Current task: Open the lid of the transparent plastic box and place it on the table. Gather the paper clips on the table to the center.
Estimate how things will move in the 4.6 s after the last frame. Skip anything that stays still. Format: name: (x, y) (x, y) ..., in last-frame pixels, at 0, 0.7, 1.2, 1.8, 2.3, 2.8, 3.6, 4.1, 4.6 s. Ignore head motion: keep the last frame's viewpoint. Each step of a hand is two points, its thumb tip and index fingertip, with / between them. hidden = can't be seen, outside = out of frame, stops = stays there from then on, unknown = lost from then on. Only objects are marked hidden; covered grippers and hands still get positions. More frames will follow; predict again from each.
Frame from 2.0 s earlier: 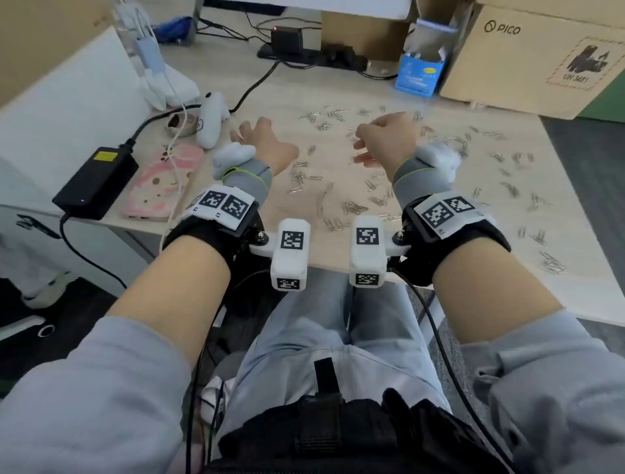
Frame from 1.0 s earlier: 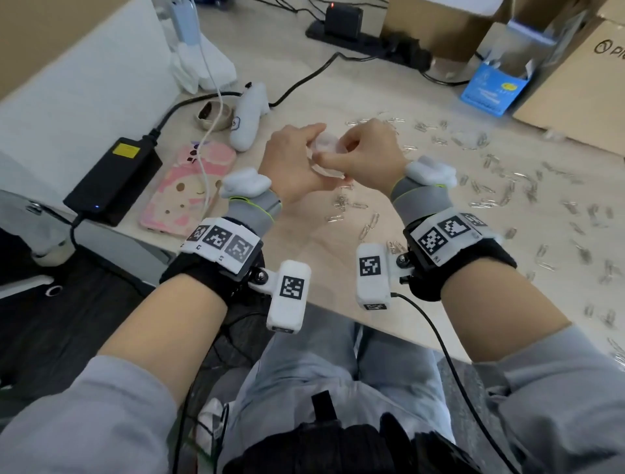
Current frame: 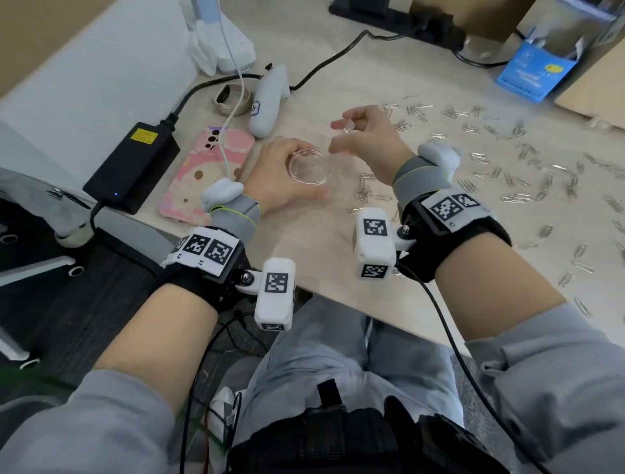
transparent round lid: (344, 133) (328, 158) stops
pile of silver paper clips: (488, 176) (488, 176) (488, 176) (493, 230) (491, 232) (493, 248) (506, 251) (505, 231) (486, 224)
left hand: (335, 194)/(320, 157) (346, 193)/(326, 144) (406, 178)/(415, 140) (424, 231)/(393, 183) (429, 222)/(404, 200) (409, 276)/(392, 256) (497, 325)/(482, 321) (497, 233)/(499, 223) (428, 249)/(410, 168)
right hand: (329, 150)/(343, 122) (360, 148)/(360, 132) (488, 193)/(484, 179) (570, 294)/(605, 292) (576, 294)/(601, 295) (542, 297)/(573, 306) (499, 291)/(505, 309) (517, 253)/(514, 241) (525, 264)/(603, 271)

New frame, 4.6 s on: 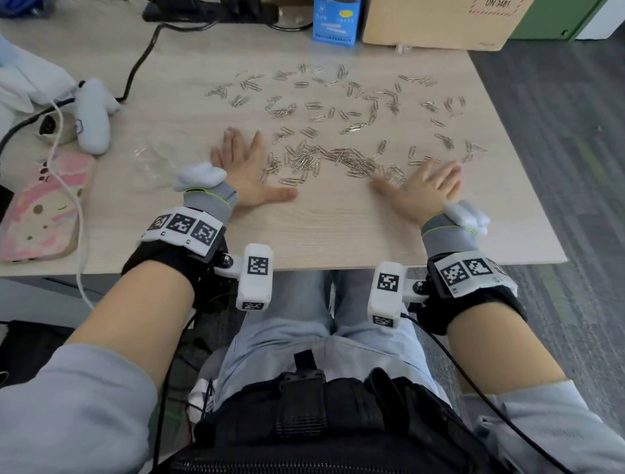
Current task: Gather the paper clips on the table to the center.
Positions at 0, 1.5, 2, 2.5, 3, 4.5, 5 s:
pile of silver paper clips: (334, 156) (317, 146) (325, 145) (340, 150) (347, 150) (325, 143) (322, 138)
left hand: (295, 196)/(255, 133) (272, 200)/(261, 181) (287, 125)/(281, 123) (297, 134)/(263, 117) (318, 132)/(291, 115) (275, 89)/(247, 72) (294, 78)/(279, 57)
right hand: (372, 177)/(433, 160) (299, 187)/(300, 186) (355, 133)/(350, 130) (391, 148)/(427, 136) (418, 140)/(458, 128) (329, 103)/(346, 81) (316, 82)/(335, 62)

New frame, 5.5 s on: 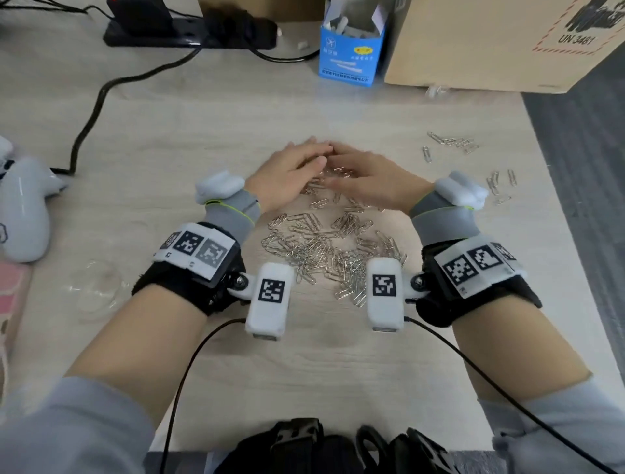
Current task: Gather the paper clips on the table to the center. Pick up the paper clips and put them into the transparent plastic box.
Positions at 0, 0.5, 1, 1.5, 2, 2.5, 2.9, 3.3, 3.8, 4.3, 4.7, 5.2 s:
pile of silver paper clips: (327, 237) (337, 256) (348, 327) (370, 324) (361, 262) (367, 255) (365, 265) (349, 343) (346, 376) (327, 388) outside outside
left hand: (323, 162)/(332, 147) (330, 173)/(336, 147) (297, 186)/(311, 171) (335, 197)/(336, 197) (355, 163)/(361, 152) (359, 158)/(365, 146) (350, 169)/(355, 151) (342, 215)/(339, 207) (330, 233)/(325, 200) (301, 270)/(291, 249) (227, 236)/(231, 226) (144, 260)/(157, 249)
right hand: (323, 182)/(320, 165) (330, 195)/(339, 149) (342, 233)/(347, 193) (369, 221)/(375, 189) (441, 158)/(488, 138) (403, 148)/(436, 121) (365, 188)/(382, 152) (354, 227)/(349, 209) (370, 244)/(377, 220) (353, 288)/(378, 241) (328, 245)/(329, 221) (262, 266)/(254, 247)

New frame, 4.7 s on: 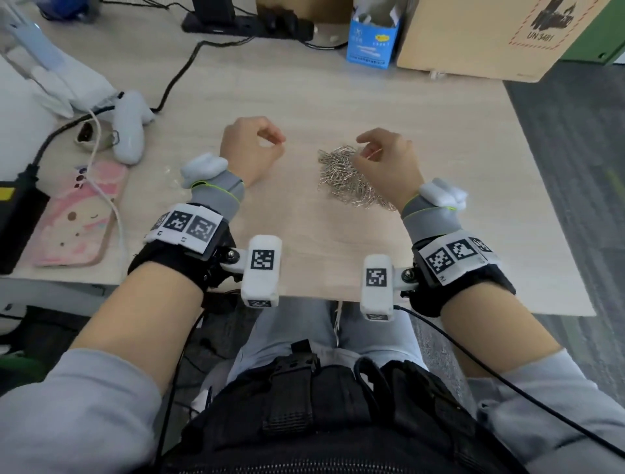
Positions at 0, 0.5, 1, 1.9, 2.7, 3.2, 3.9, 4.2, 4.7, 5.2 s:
pile of silver paper clips: (347, 176) (347, 176) (347, 176) (379, 180) (365, 188) (372, 186) (369, 178) (369, 178) (372, 189) (355, 188)
handful of silver paper clips: hidden hidden hidden hidden (408, 165) (424, 179) (408, 172) (424, 173) (439, 186) (416, 178)
left hand: (281, 145)/(283, 140) (215, 164)/(221, 165) (296, 162)/(300, 159) (372, 174)/(368, 163) (415, 160)/(425, 151) (394, 202)/(404, 168) (403, 158)/(413, 149) (407, 150)/(435, 148) (398, 197)/(398, 177) (359, 187)/(367, 174)
right hand: (354, 156)/(354, 143) (303, 172)/(297, 161) (363, 168)/(356, 160) (405, 172)/(403, 161) (413, 146)/(401, 139) (423, 161)/(413, 156) (410, 149)/(396, 145) (422, 155)/(416, 151) (437, 166)/(430, 162) (413, 160)/(405, 159)

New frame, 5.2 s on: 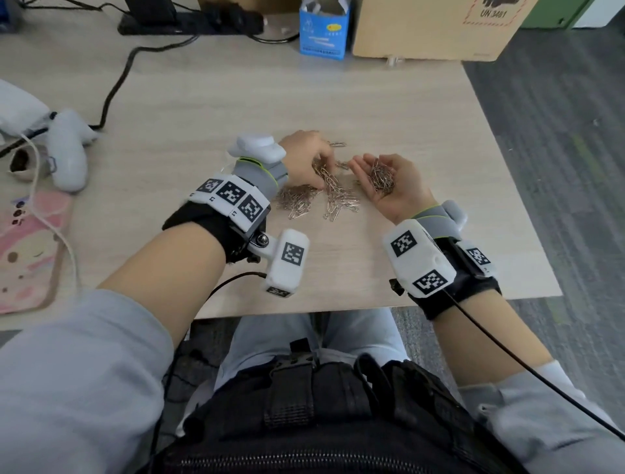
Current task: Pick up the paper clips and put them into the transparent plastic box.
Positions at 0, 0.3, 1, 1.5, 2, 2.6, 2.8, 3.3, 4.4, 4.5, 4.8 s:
transparent plastic box: (238, 173) (238, 173) (238, 173) (238, 173) (238, 173) (238, 173) (238, 173) (237, 178) (251, 158) (249, 159) (239, 166)
pile of silver paper clips: (320, 193) (321, 193) (321, 193) (325, 198) (294, 198) stops
handful of silver paper clips: (381, 176) (385, 181) (378, 177) (388, 189) (384, 182) (341, 160) (329, 161) (293, 170) (255, 155) (252, 156) (242, 164)
left hand: (325, 190)/(332, 175) (331, 166)/(336, 160) (359, 145)/(365, 142) (348, 202)/(344, 177) (338, 165)/(339, 156) (325, 133)/(337, 125) (277, 139)/(276, 123) (264, 203)/(255, 164) (285, 181)/(268, 149) (285, 180)/(267, 150) (272, 185)/(256, 157)
right hand: (377, 157)/(367, 157) (383, 160)/(368, 159) (375, 154)/(363, 152) (397, 167)/(372, 165) (391, 161)/(368, 160) (338, 141)/(324, 139) (323, 144)/(310, 142) (277, 153)/(265, 149) (277, 105)/(272, 150) (274, 111)/(262, 147) (287, 144)/(274, 146)

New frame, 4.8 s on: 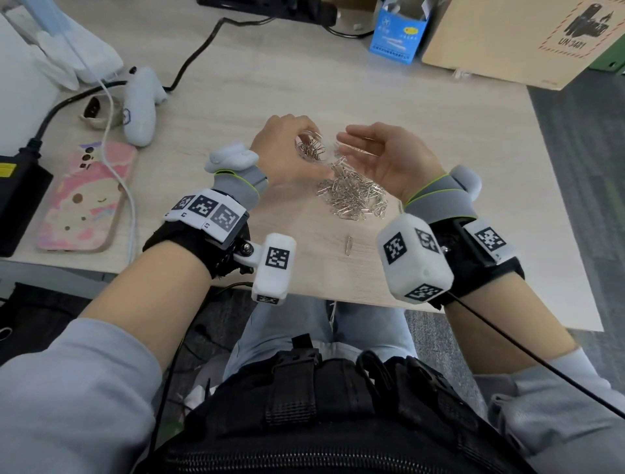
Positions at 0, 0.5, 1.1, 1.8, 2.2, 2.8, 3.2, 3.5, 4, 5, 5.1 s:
transparent plastic box: (311, 148) (295, 168) hidden hidden hidden hidden hidden (299, 165) stops
pile of silver paper clips: (352, 192) (352, 192) (369, 190) (380, 194) (379, 191) (382, 192) (382, 192) (378, 195) (347, 196) stops
handful of silver paper clips: (311, 147) (294, 163) hidden hidden hidden hidden hidden hidden hidden (294, 170) (294, 170)
handful of silver paper clips: hidden hidden hidden hidden (368, 175) (425, 159) (430, 176) (433, 181) (433, 187) (376, 168) (365, 168)
left hand: (339, 171)/(322, 143) (321, 191)/(306, 159) (371, 166)/(368, 154) (352, 254)/(372, 171) (377, 199)/(374, 177) (433, 174)/(431, 160) (413, 135)/(423, 134) (393, 218)/(395, 162) (394, 174)/(396, 164) (345, 132)/(336, 127) (337, 149)/(322, 133)
right hand: (360, 135)/(347, 134) (313, 189)/(319, 164) (399, 174)/(398, 170) (403, 190)/(398, 175) (411, 184)/(402, 172) (426, 160)/(417, 154) (433, 158)/(423, 155) (439, 162)/(424, 158) (439, 168)/(423, 167) (376, 153)/(361, 152) (366, 154)/(350, 152)

